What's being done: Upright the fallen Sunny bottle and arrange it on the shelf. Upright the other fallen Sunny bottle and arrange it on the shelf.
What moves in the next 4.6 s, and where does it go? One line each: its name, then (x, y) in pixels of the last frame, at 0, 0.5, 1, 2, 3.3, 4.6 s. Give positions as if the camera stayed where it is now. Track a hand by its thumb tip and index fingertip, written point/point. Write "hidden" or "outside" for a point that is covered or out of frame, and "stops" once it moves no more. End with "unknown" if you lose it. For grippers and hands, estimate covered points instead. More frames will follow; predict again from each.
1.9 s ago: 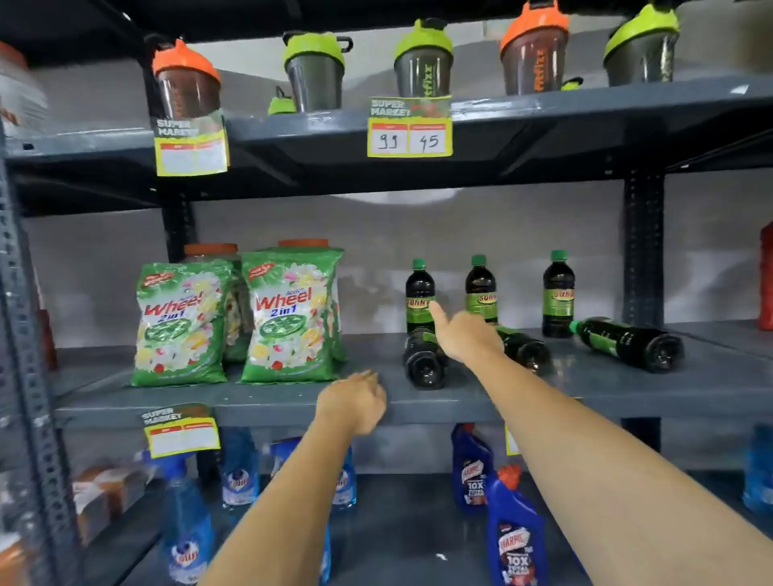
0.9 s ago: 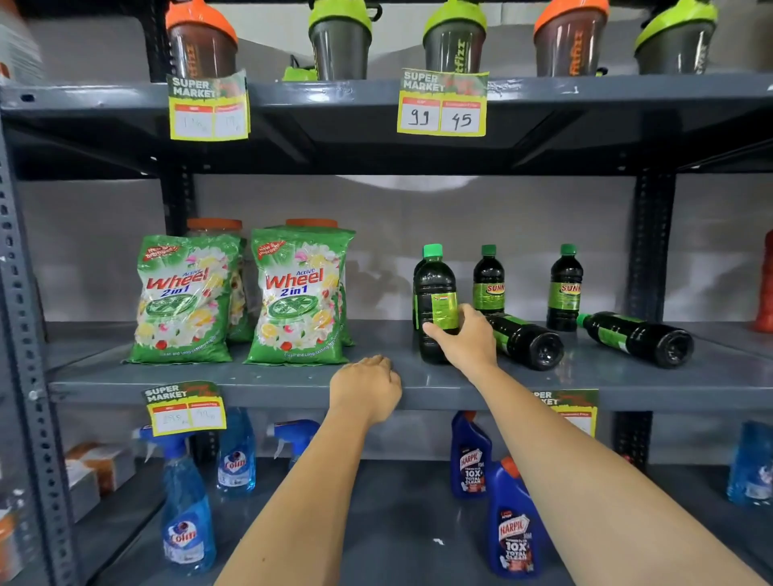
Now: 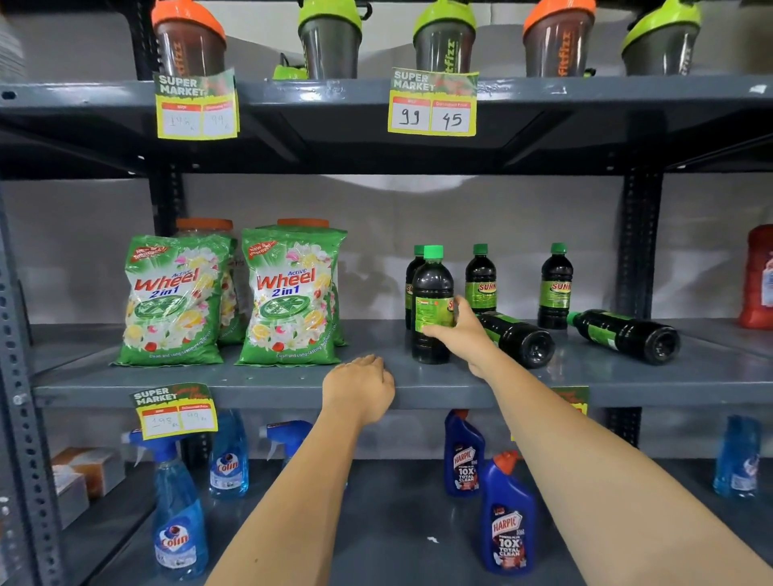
dark Sunny bottle with green cap: (515, 338) (515, 338) (515, 338) (515, 338) (515, 338) (506, 303)
left hand: (380, 364)/(379, 363) (381, 365)/(379, 364) (381, 365)/(379, 361) (381, 365)/(378, 370) (518, 387)/(503, 377) (515, 383)/(503, 373)
right hand: (421, 329)/(444, 299) (416, 339)/(427, 319) (419, 343)/(432, 323) (411, 352)/(445, 330) (519, 305)/(536, 318) (493, 328)/(512, 300)

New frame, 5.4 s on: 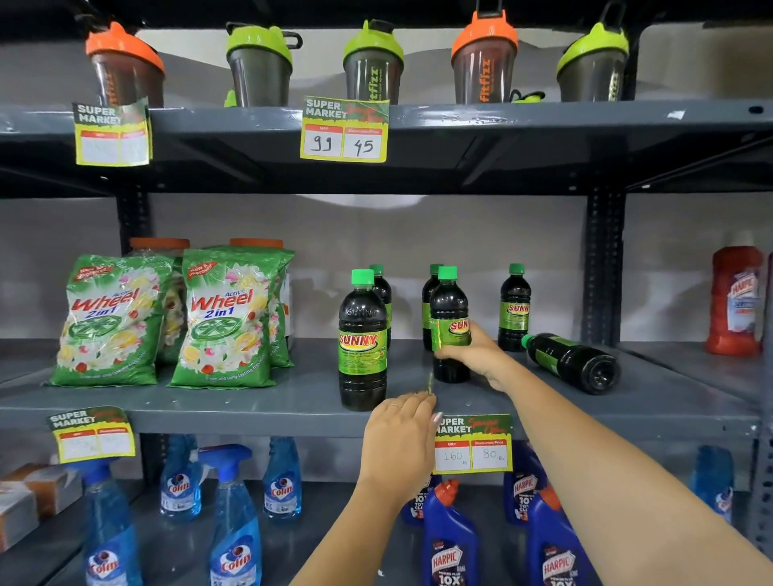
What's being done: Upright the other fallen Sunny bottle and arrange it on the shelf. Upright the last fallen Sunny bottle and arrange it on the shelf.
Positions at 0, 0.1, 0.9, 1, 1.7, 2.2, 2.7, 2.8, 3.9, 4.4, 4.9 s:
dark Sunny bottle with green cap: (571, 361) (571, 361) (571, 361) (571, 361) (571, 361) (571, 361) (571, 361) (572, 360) (545, 325) stops
left hand: (438, 412)/(434, 405) (437, 410)/(434, 404) (437, 411)/(433, 397) (437, 412)/(432, 396) (437, 416)/(429, 406) (434, 411)/(433, 390) (544, 413)/(523, 404) stops
right hand: (432, 357)/(450, 331) (436, 359)/(454, 330) (426, 359)/(457, 332) (427, 363)/(458, 333) (426, 376)/(461, 344) (577, 291)/(589, 288) (569, 317)/(583, 341) (554, 335)/(565, 357) (535, 357)/(554, 328) stops

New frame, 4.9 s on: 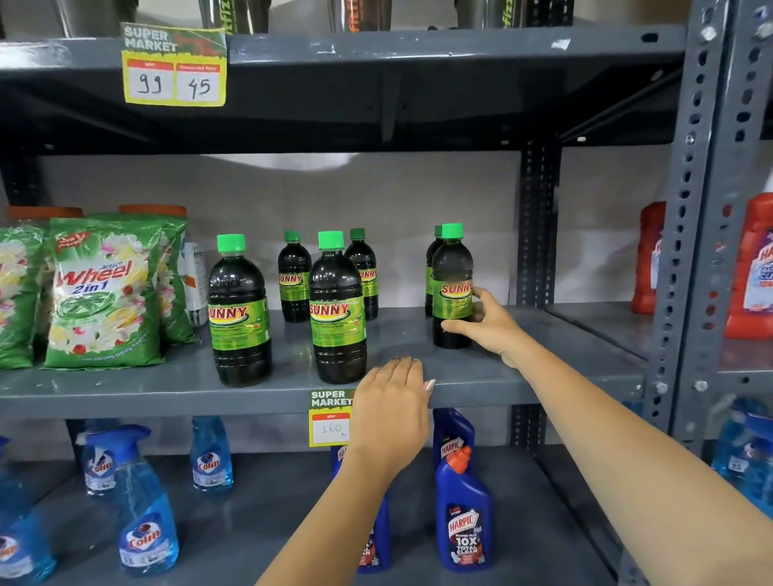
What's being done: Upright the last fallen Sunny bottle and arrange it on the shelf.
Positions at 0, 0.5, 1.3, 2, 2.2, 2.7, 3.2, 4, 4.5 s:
dark Sunny bottle with green cap: (238, 313) (238, 313) (238, 313) (238, 313) (238, 313) (238, 313) (238, 313) (249, 313) (259, 312)
dark Sunny bottle with green cap: (452, 289) (452, 289) (463, 307) stops
left hand: (424, 385)/(413, 378) (424, 384)/(413, 378) (427, 385)/(416, 366) (361, 366)/(325, 344) (364, 368)/(334, 360) (373, 365)/(341, 354) (252, 340)/(235, 320) (268, 366)/(238, 348) (281, 367)/(247, 355)
right hand: (439, 327)/(461, 291) (433, 326)/(457, 301) (440, 353)/(464, 319) (448, 378)/(472, 320) (448, 375)/(469, 319) (451, 375)/(463, 320) (453, 330)/(463, 306) (334, 374)/(355, 344) (334, 375)/(355, 344)

